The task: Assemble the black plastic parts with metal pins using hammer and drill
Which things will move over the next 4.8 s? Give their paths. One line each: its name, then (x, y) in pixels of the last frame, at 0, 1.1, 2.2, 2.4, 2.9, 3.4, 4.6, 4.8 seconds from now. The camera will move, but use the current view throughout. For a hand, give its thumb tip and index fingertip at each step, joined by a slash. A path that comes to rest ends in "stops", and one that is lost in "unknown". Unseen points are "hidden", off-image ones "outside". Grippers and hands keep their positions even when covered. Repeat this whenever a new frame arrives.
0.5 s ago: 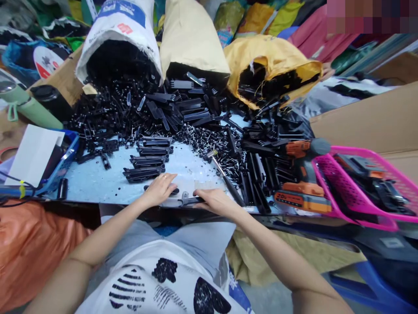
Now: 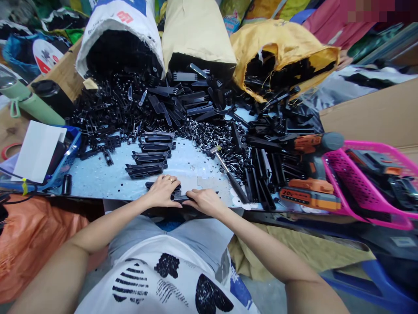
black plastic hinged assembly: (178, 196) (176, 190) (176, 190) (174, 190) (169, 189) (172, 189) (169, 210) (170, 217)
small metal pin: hidden hidden hidden (185, 150) (152, 184) (156, 179) hidden hidden
left hand: (182, 207)/(180, 185) (190, 142)/(195, 136) (188, 146)/(192, 147) (185, 151)/(186, 150) (155, 180)/(154, 181) (157, 179)/(157, 178) (163, 192)/(158, 198) (155, 199)/(156, 203)
right hand: (185, 202)/(190, 197) (192, 201)/(195, 195) (186, 179)/(191, 183) (187, 183)/(192, 188) (187, 190)/(187, 192) (189, 199)/(185, 188) (182, 214)/(195, 204) (181, 219)/(194, 208)

